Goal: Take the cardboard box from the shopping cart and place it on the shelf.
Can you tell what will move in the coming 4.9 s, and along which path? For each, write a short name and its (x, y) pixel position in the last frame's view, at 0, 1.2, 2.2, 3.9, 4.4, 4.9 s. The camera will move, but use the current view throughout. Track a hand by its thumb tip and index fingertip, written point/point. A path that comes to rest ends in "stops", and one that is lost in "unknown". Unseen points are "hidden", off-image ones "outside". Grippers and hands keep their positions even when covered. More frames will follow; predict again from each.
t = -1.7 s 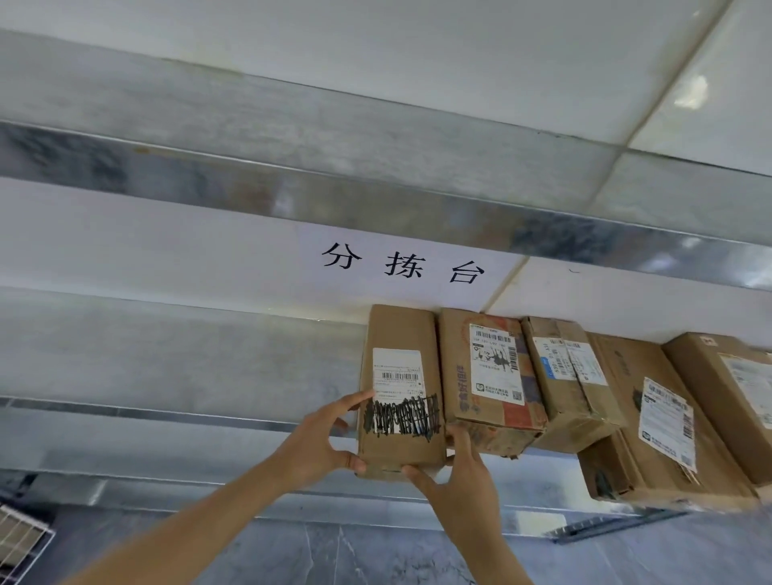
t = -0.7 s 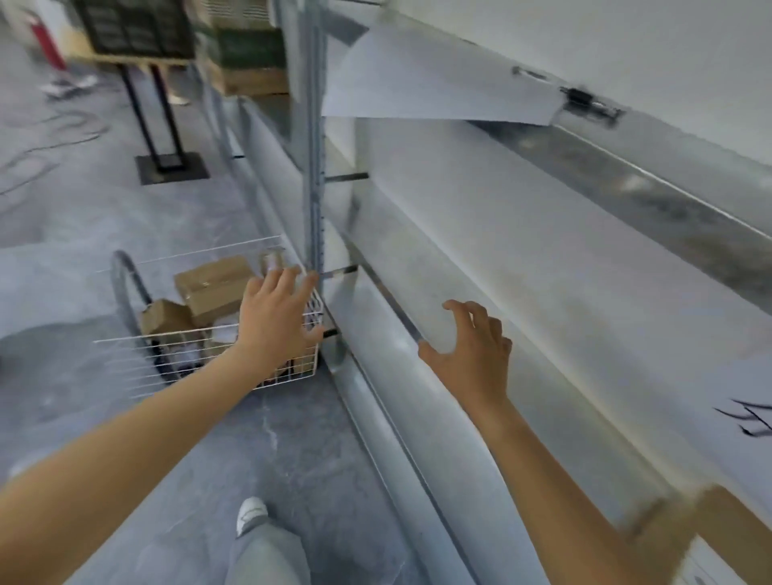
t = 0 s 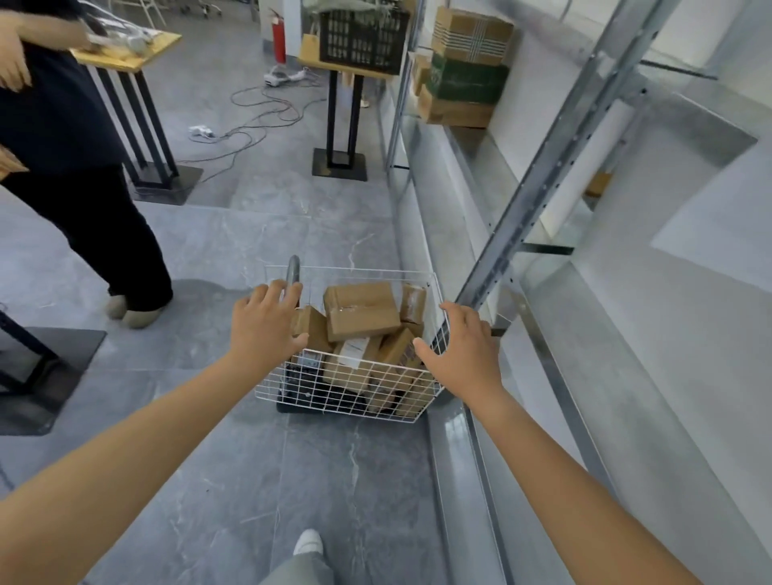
wide flat taped cardboard box: (361, 310) (361, 310) (363, 318) (367, 209) (400, 231) (475, 297)
left hand: (302, 351)/(289, 302) (306, 268)/(297, 234) (339, 302)/(327, 277) (304, 164)/(303, 173) (325, 186)/(322, 160) (409, 230)/(418, 212)
right hand: (416, 336)/(443, 301) (375, 271)/(394, 246) (389, 293)/(399, 290) (397, 184)/(402, 177) (437, 219)/(449, 217) (544, 315)/(569, 316)

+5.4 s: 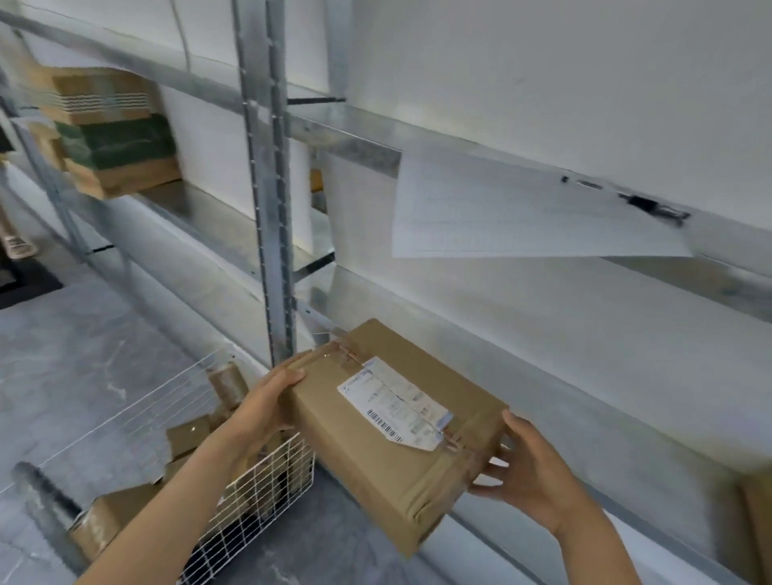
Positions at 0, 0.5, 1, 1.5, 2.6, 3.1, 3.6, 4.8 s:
wide flat taped cardboard box: (392, 428) (546, 537) outside outside (757, 512) (760, 514) (770, 525) hidden
left hand: (311, 372)/(321, 356) (494, 503)/(475, 415) outside/(698, 568) (722, 574)/(727, 543) (688, 523)/(687, 491) (683, 516)/(691, 490) (580, 534)/(528, 468) outside
right hand: (488, 421)/(467, 419) outside outside outside outside outside (742, 533)/(728, 497) (286, 480)/(280, 416)

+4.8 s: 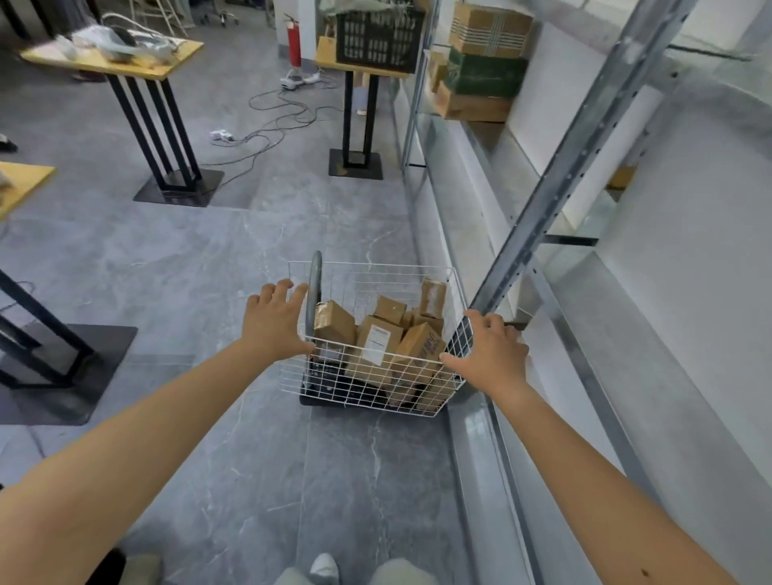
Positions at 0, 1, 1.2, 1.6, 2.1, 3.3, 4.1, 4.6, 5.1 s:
small cardboard box with printed white label: (333, 322) (333, 322) (333, 322) (333, 322) (334, 321) (399, 181) (453, 144) (541, 216) (694, 408)
left hand: (318, 343)/(303, 280) (363, 290)/(352, 257) (361, 293)/(345, 264) (355, 304)/(336, 283) (341, 316)/(314, 314) (393, 207)/(397, 167) (433, 144)/(443, 131) (515, 203)/(533, 196) (664, 383)/(699, 370)
right hand: (442, 352)/(468, 312) (403, 283)/(407, 254) (398, 279)/(400, 255) (387, 295)/(390, 276) (377, 308)/(379, 289) (417, 149)/(410, 174) (443, 154)/(483, 136) (504, 241)/(565, 224) (628, 426)/(736, 446)

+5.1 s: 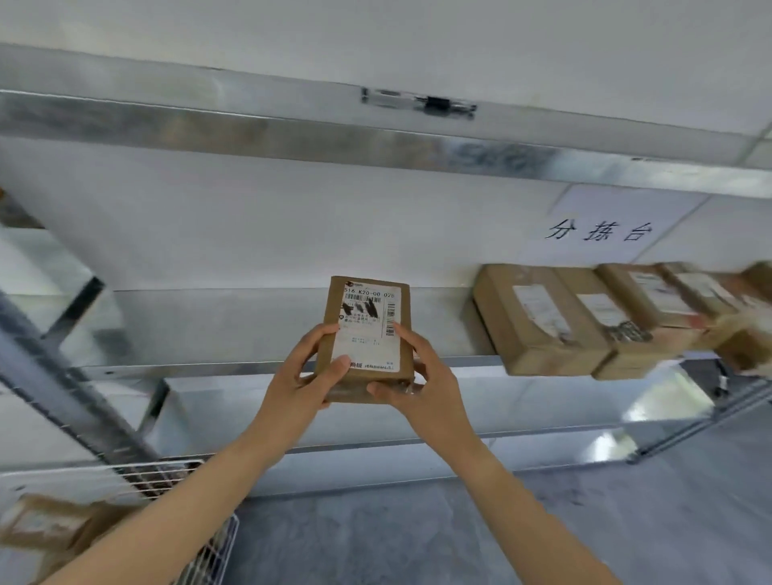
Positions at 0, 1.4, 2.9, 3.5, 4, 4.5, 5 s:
small cardboard box with printed white label: (365, 338) (484, 302) (474, 293) (466, 300) stops
left hand: (346, 351)/(340, 321) (487, 343)/(469, 300) (371, 331)/(350, 290) (187, 473)/(128, 434) outside outside outside
right hand: (368, 389)/(394, 327) (487, 328)/(491, 302) (473, 320)/(480, 290) (323, 374)/(317, 330) (137, 482)/(126, 433) (13, 557)/(11, 506) (11, 543)/(14, 497)

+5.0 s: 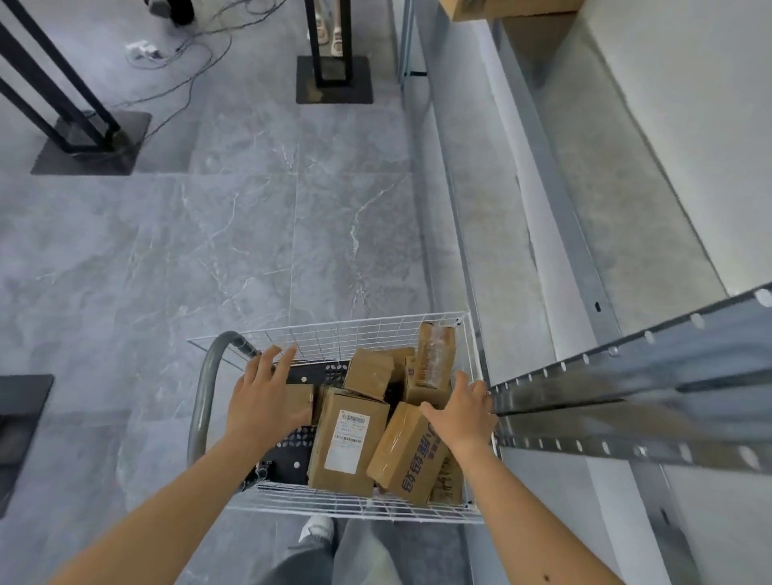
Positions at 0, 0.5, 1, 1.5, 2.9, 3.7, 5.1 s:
small cardboard box with handwritten label: (434, 355) (435, 347) (431, 348) (410, 359) outside hidden hidden
left hand: (311, 402)/(290, 342) (316, 415)/(294, 366) (314, 427)/(293, 382) (345, 415)/(319, 371) outside unknown
right hand: (422, 401)/(458, 372) (422, 365)/(457, 345) (408, 340)/(446, 329) (411, 353)/(430, 349) outside unknown

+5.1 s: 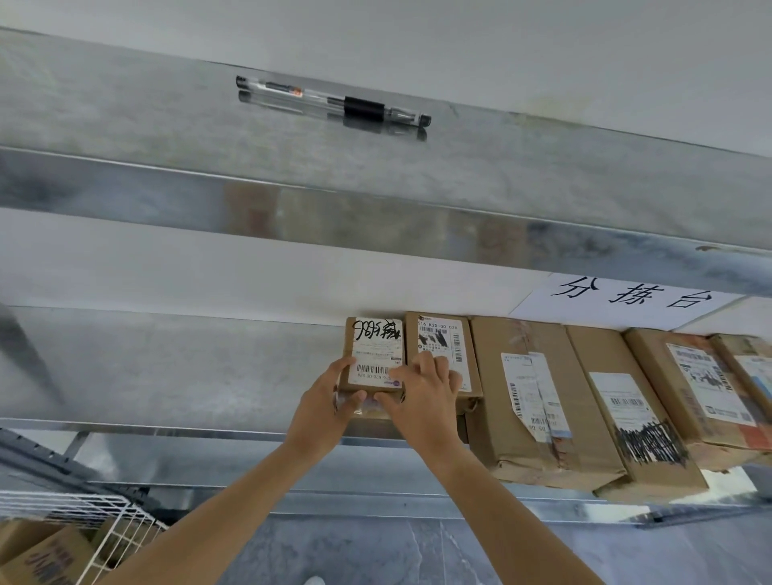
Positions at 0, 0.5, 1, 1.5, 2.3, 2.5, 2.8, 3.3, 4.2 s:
cardboard box with blue Chinese lettering: (51, 558) (51, 558) (51, 558) (51, 558) (51, 558) (51, 558) (51, 558) (51, 558) outside
left hand: (364, 388)/(353, 355) (364, 375)/(354, 343) (324, 374)/(338, 327) (132, 451)/(85, 390) outside outside outside outside outside
right hand: (376, 400)/(392, 381) (382, 372)/(392, 356) (379, 373)/(394, 360) (220, 417)/(219, 362) outside outside outside outside outside/(72, 551)

